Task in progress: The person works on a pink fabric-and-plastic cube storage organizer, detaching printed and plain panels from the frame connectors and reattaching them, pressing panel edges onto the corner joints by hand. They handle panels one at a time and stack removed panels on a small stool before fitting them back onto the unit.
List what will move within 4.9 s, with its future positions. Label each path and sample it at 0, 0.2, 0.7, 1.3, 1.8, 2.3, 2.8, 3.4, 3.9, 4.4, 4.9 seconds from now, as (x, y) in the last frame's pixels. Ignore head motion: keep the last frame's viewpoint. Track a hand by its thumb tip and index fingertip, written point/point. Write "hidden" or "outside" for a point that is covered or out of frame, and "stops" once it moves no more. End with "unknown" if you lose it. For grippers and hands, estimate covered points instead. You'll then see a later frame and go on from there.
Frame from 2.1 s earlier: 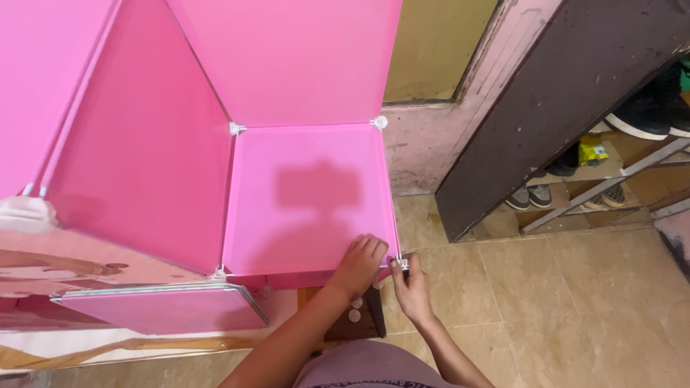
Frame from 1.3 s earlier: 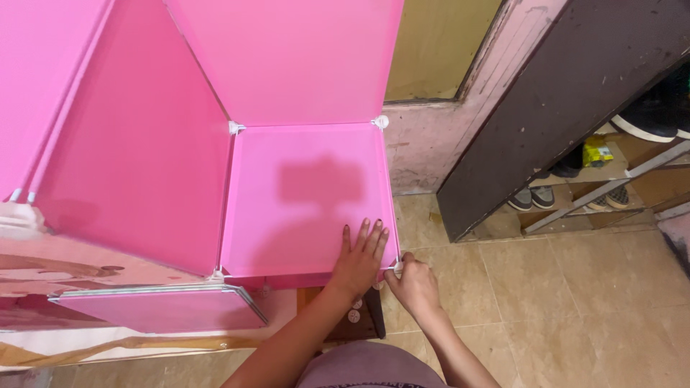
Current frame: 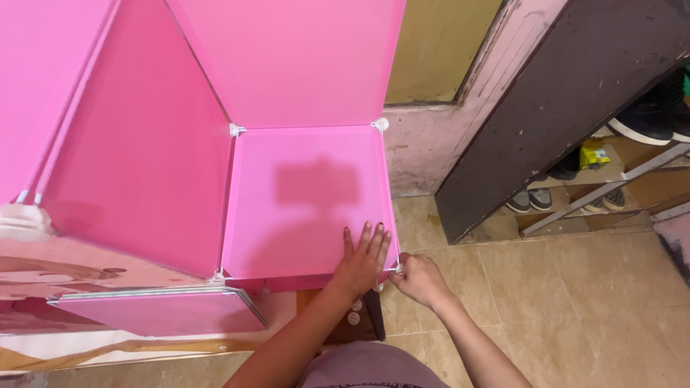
round white plastic connector: (400, 268) (401, 269) (401, 270) (400, 271) (404, 285) (421, 284) (415, 281) (410, 282) (408, 281) (411, 278) (409, 275)
left hand: (379, 259)/(386, 231) (379, 260)/(386, 232) (378, 259)/(386, 232) (386, 266)/(396, 231) (396, 272)/(400, 242) (399, 274)/(397, 263) (403, 272)/(395, 261) (399, 273)/(393, 259) (398, 273)/(395, 261) (388, 278)/(392, 268) (396, 278)/(391, 265)

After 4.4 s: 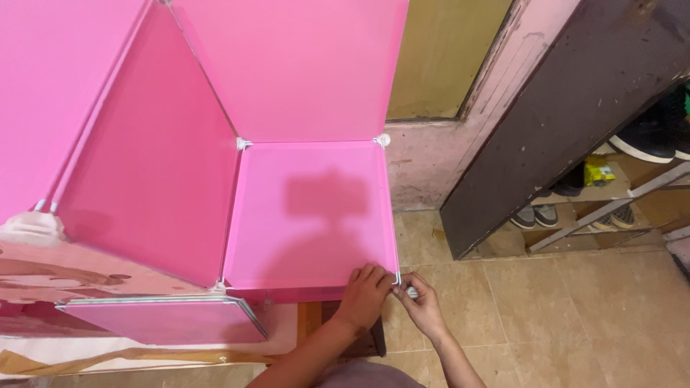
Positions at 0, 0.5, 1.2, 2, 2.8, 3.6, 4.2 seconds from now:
right hand: (393, 289)/(396, 287) (394, 287)/(397, 287) (394, 289)/(400, 291) (395, 290)/(408, 293) (394, 288)/(396, 289) (392, 286)/(400, 298) (409, 293)/(398, 294)

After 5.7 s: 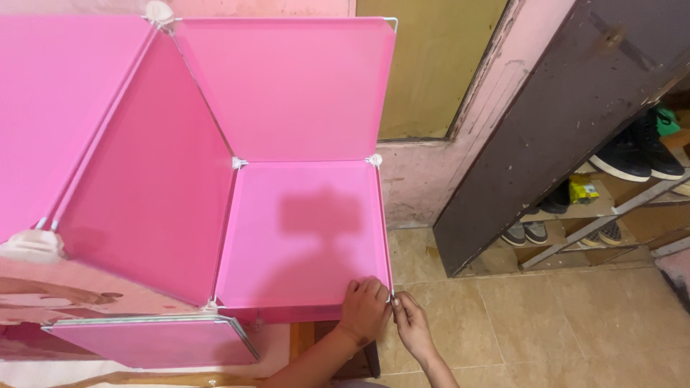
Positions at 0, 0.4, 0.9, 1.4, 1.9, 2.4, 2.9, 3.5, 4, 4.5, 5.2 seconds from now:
pink square plastic panel: (303, 233) (302, 231) (303, 232) (305, 233) (306, 239) (312, 237) (305, 255) (310, 258) (326, 249) (330, 241) (331, 231)
left hand: (391, 305)/(386, 295) (391, 311)/(386, 293) (390, 307)/(387, 294) (391, 302)/(387, 292) (391, 310)/(387, 299) (383, 310)/(388, 301) (366, 322)/(377, 304) (346, 315)/(355, 310) (352, 319)/(362, 322) (357, 306)/(369, 313) (359, 301)/(366, 306)
right hand: (394, 300)/(389, 303) (395, 300)/(390, 303) (394, 300)/(389, 302) (392, 296)/(388, 297) (392, 299)/(391, 306) (396, 294)/(406, 294) (391, 289)/(395, 287) stops

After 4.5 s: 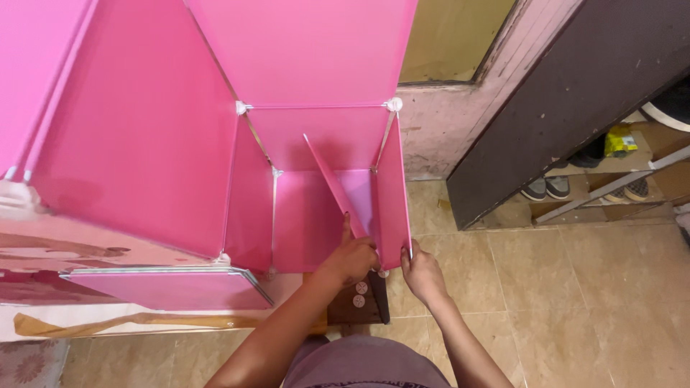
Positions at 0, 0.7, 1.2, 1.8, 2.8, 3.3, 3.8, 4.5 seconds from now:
pink square plastic panel: (341, 198) (343, 188) (345, 186) (352, 185) (353, 183) (352, 188) (349, 190) (342, 199)
pink square plastic panel: (392, 194) (393, 192) (393, 191) (393, 196) (393, 190) (395, 201) (380, 203) (350, 207)
left hand: (367, 265)/(380, 271) (369, 260)/(377, 265) (375, 260)/(377, 264) (382, 259)/(381, 259) (391, 257)/(394, 254) (389, 259)/(389, 261) (382, 252)/(386, 229) (358, 222)/(350, 214)
right hand: (402, 249)/(404, 243) (403, 248)/(405, 242) (402, 248)/(406, 245) (404, 249)/(407, 250) (402, 237)/(407, 239) (406, 249)/(408, 249) (409, 260)/(411, 252) (376, 260)/(369, 248)

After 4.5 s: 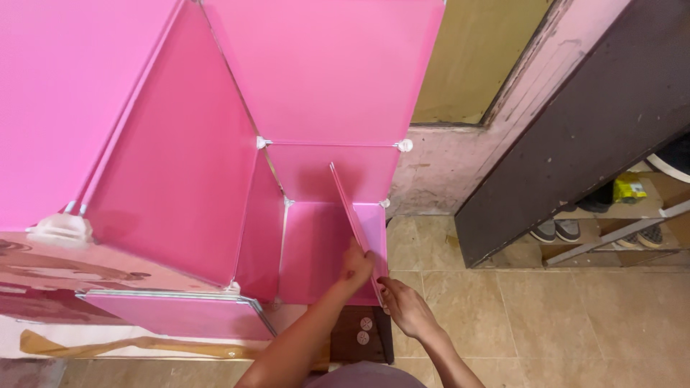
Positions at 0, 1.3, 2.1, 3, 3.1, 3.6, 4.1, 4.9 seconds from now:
pink square plastic panel: (354, 228) (334, 295) (214, 313) (196, 313) (195, 314) (185, 311) (185, 311) hidden
pink square plastic panel: (361, 237) (334, 284) (204, 303) (187, 305) (186, 305) hidden hidden hidden
left hand: (368, 252)/(360, 244) (304, 302)/(309, 295) (170, 298)/(179, 290) (192, 302)/(195, 291) (203, 304)/(204, 294) (291, 315)/(295, 304) (329, 318)/(333, 313) (353, 295)/(355, 293)
right hand: (386, 292)/(379, 280) (339, 280)/(338, 272) (243, 305)/(248, 302) (244, 308)/(230, 290) (248, 308)/(237, 292) (320, 302)/(322, 291) (354, 318)/(355, 307) (355, 314)/(354, 301)

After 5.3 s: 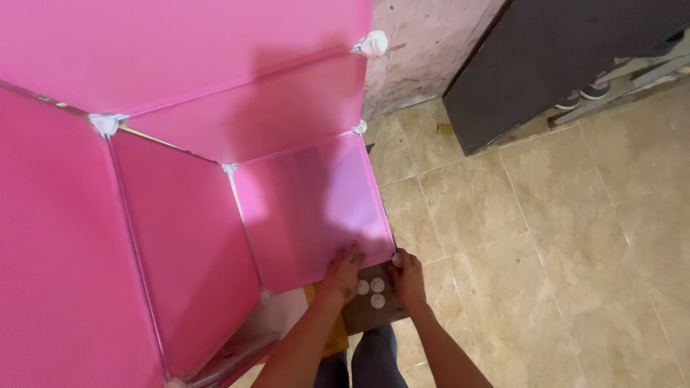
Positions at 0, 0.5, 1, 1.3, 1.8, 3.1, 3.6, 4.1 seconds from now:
round white plastic connector: (398, 260) (401, 257) (389, 285) (377, 304) (377, 304) hidden hidden hidden
round white plastic connector: (373, 44) (373, 44) (373, 44) (373, 44) (373, 44) (358, 80) (313, 88) hidden
left hand: (350, 279)/(363, 253) (347, 282)/(363, 254) (351, 268)/(363, 248) (350, 220)/(355, 200) (322, 130)/(322, 97) outside unknown
right hand: (392, 266)/(398, 248) (402, 263)/(400, 246) (390, 277)/(394, 260) (376, 225)/(376, 219) (376, 77)/(377, 60) (376, 68)/(366, 87) (313, 72)/(316, 83) unknown

